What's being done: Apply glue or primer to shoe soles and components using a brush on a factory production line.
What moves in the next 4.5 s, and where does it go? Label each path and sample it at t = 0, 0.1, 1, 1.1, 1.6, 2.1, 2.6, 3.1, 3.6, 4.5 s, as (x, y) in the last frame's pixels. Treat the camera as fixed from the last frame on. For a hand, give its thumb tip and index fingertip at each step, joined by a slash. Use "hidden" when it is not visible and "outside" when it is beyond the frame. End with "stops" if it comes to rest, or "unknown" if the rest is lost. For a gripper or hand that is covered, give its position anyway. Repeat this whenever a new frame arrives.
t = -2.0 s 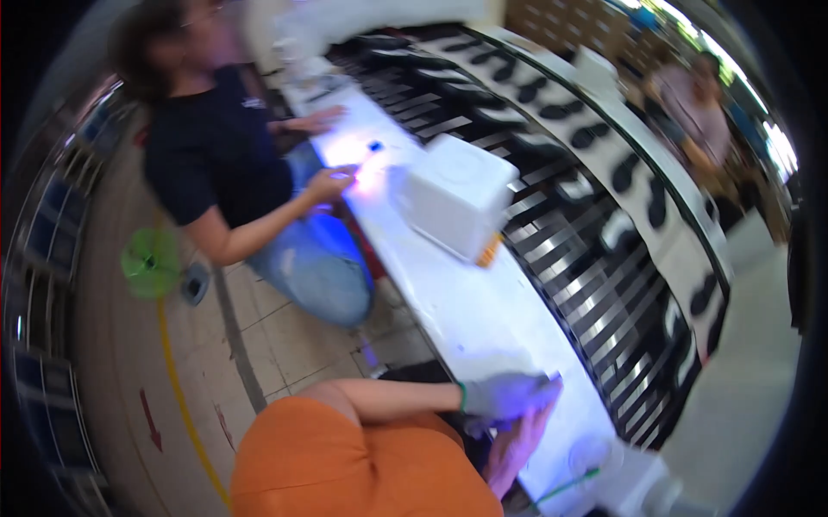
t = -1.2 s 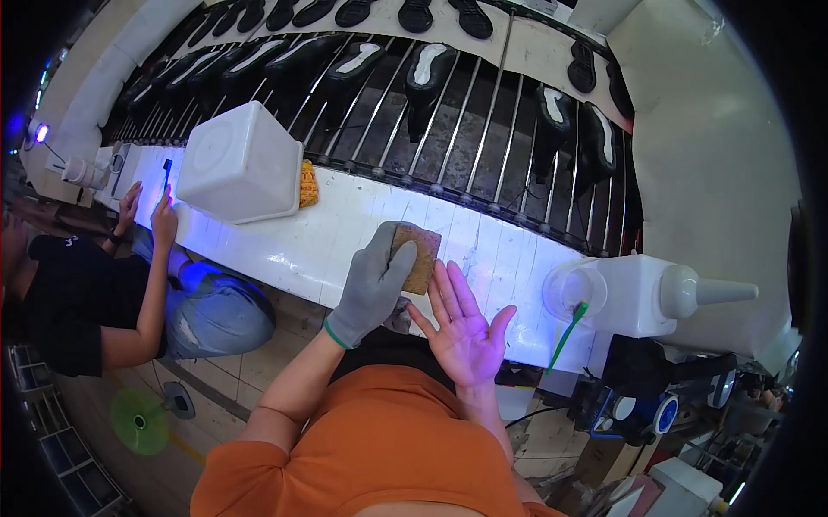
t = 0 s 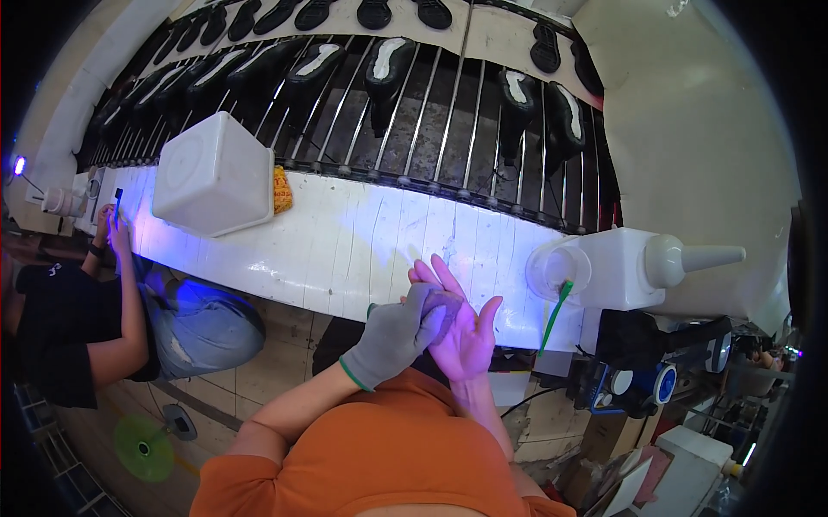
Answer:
brown rubber block: (442, 311) (440, 306) (392, 253) (410, 266) (455, 294) (446, 309) (429, 287) (428, 292) (411, 325) (393, 284)
grey work glove with green cuff: hidden hidden (388, 315) (401, 321) hidden hidden hidden (382, 331) (366, 347) (387, 324)
left hand: (443, 316)/(437, 295) (437, 305)/(430, 284) (389, 243)/(380, 235) (401, 251)/(394, 241) (452, 286)/(444, 265) (443, 303)/(436, 283) (428, 277)/(419, 258) (428, 286)/(429, 273) (417, 324)/(422, 316) (396, 277)/(395, 261)
right hand: (506, 294)/(434, 261) (503, 295)/(434, 261) (460, 301)/(432, 261) (453, 298)/(426, 266) (468, 296)/(441, 282) (468, 300)/(436, 278) (445, 304)/(418, 284) (406, 337)/(408, 318) (414, 347)/(411, 338) (436, 335)/(424, 320)

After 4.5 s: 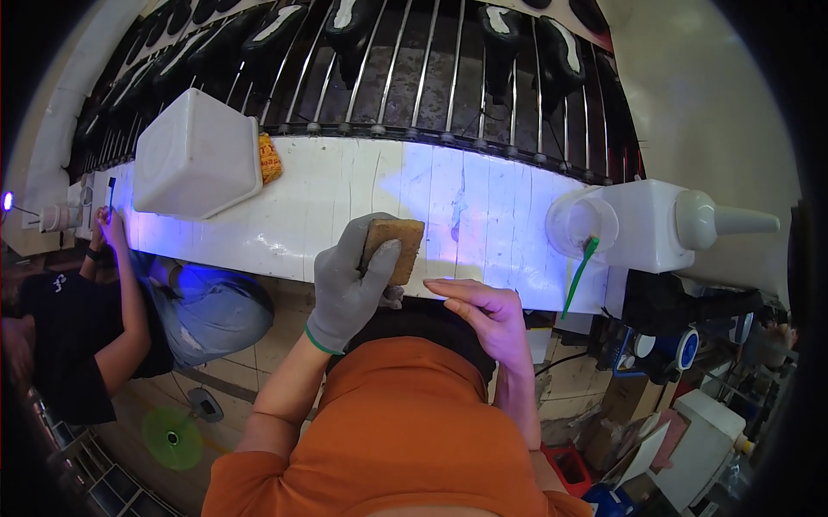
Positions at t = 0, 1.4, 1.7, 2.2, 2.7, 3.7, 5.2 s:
brown rubber block: (395, 251) (433, 289) (417, 270) (416, 276) (398, 261) (452, 253) (233, 121)
grey work glove with green cuff: (391, 297) (395, 266) (408, 311) (406, 315) (396, 302) (365, 272) (271, 215)
left hand: (396, 243)/(395, 223) (431, 285)/(427, 265) (412, 262)/(410, 248) (400, 269)/(409, 254) (377, 250)/(392, 242) (455, 255)/(443, 227) (222, 128)/(240, 125)
right hand: (449, 304)/(435, 288) (518, 267)/(483, 240) (512, 259)/(501, 271) (513, 244)/(510, 281) (514, 237)/(467, 209) (512, 249)/(463, 219) (480, 234)/(471, 253)

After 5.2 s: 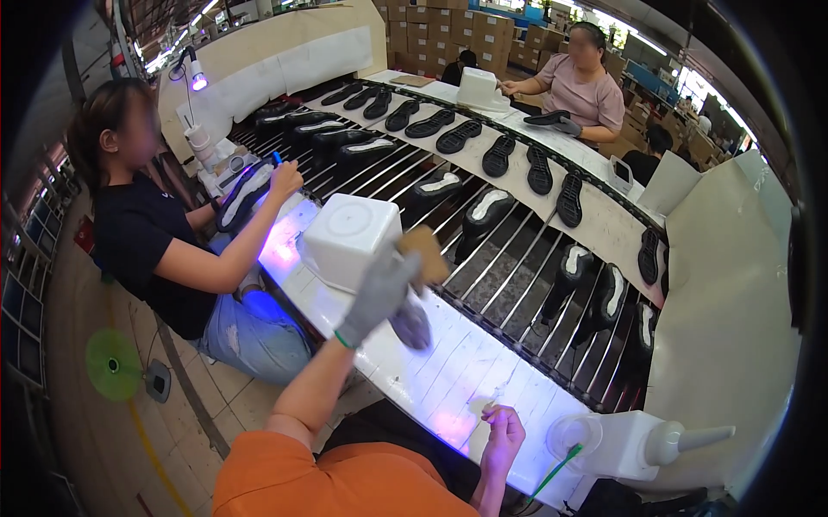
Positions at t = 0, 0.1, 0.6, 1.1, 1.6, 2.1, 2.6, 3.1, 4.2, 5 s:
brown rubber block: (422, 256) (378, 224) (362, 220) stops
grey work glove with green cuff: (410, 323) (376, 283) (350, 293) (473, 385) (496, 378) (496, 378) (486, 375) (496, 386) (511, 412) (571, 385)
left hand: (414, 255)/(418, 259) (379, 223)/(375, 226) (360, 232)/(344, 217) (465, 326)/(475, 329) (463, 350)/(469, 333) (489, 395)/(498, 390) (485, 413)/(493, 402) (488, 407)/(489, 405) (514, 473)/(524, 465) (543, 464)/(554, 453)
right hand: (503, 410)/(490, 420) (505, 413)/(493, 423) (502, 420)/(493, 426) (520, 433)/(506, 440) (530, 430)/(509, 410) (541, 438)/(518, 415) (532, 440)/(510, 451) (475, 422)/(467, 413) (538, 390)/(505, 381) (615, 361)/(606, 327)

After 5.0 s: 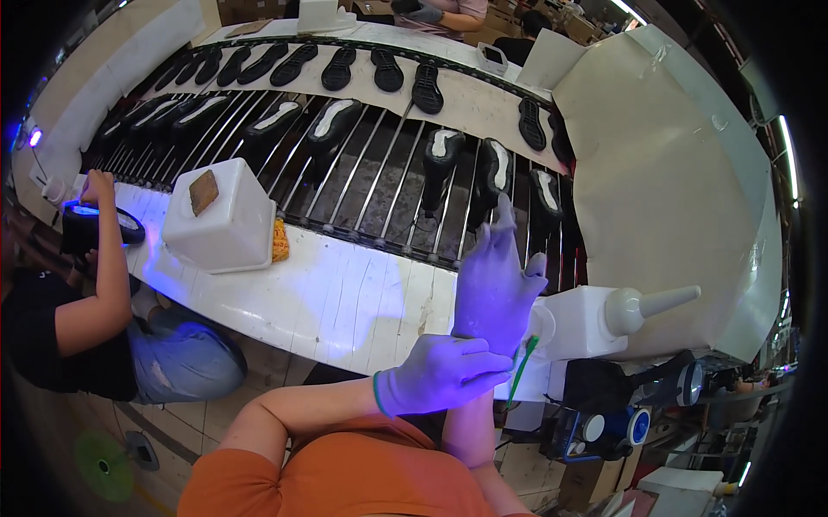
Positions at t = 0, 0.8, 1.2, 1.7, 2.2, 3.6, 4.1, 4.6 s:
grey work glove with green cuff: (495, 284) (536, 300) (574, 323) (554, 311) hidden hidden hidden hidden
left hand: (500, 379)/(507, 364) (485, 386)/(506, 375) (524, 322)/(524, 270) (496, 367)/(495, 358) (461, 300)/(454, 256) unknown
right hand: (538, 244)/(514, 209) (582, 260)/(590, 244) (639, 319)/(668, 294) (642, 328)/(654, 268) (358, 284)/(373, 309) (374, 298)/(384, 309) stops

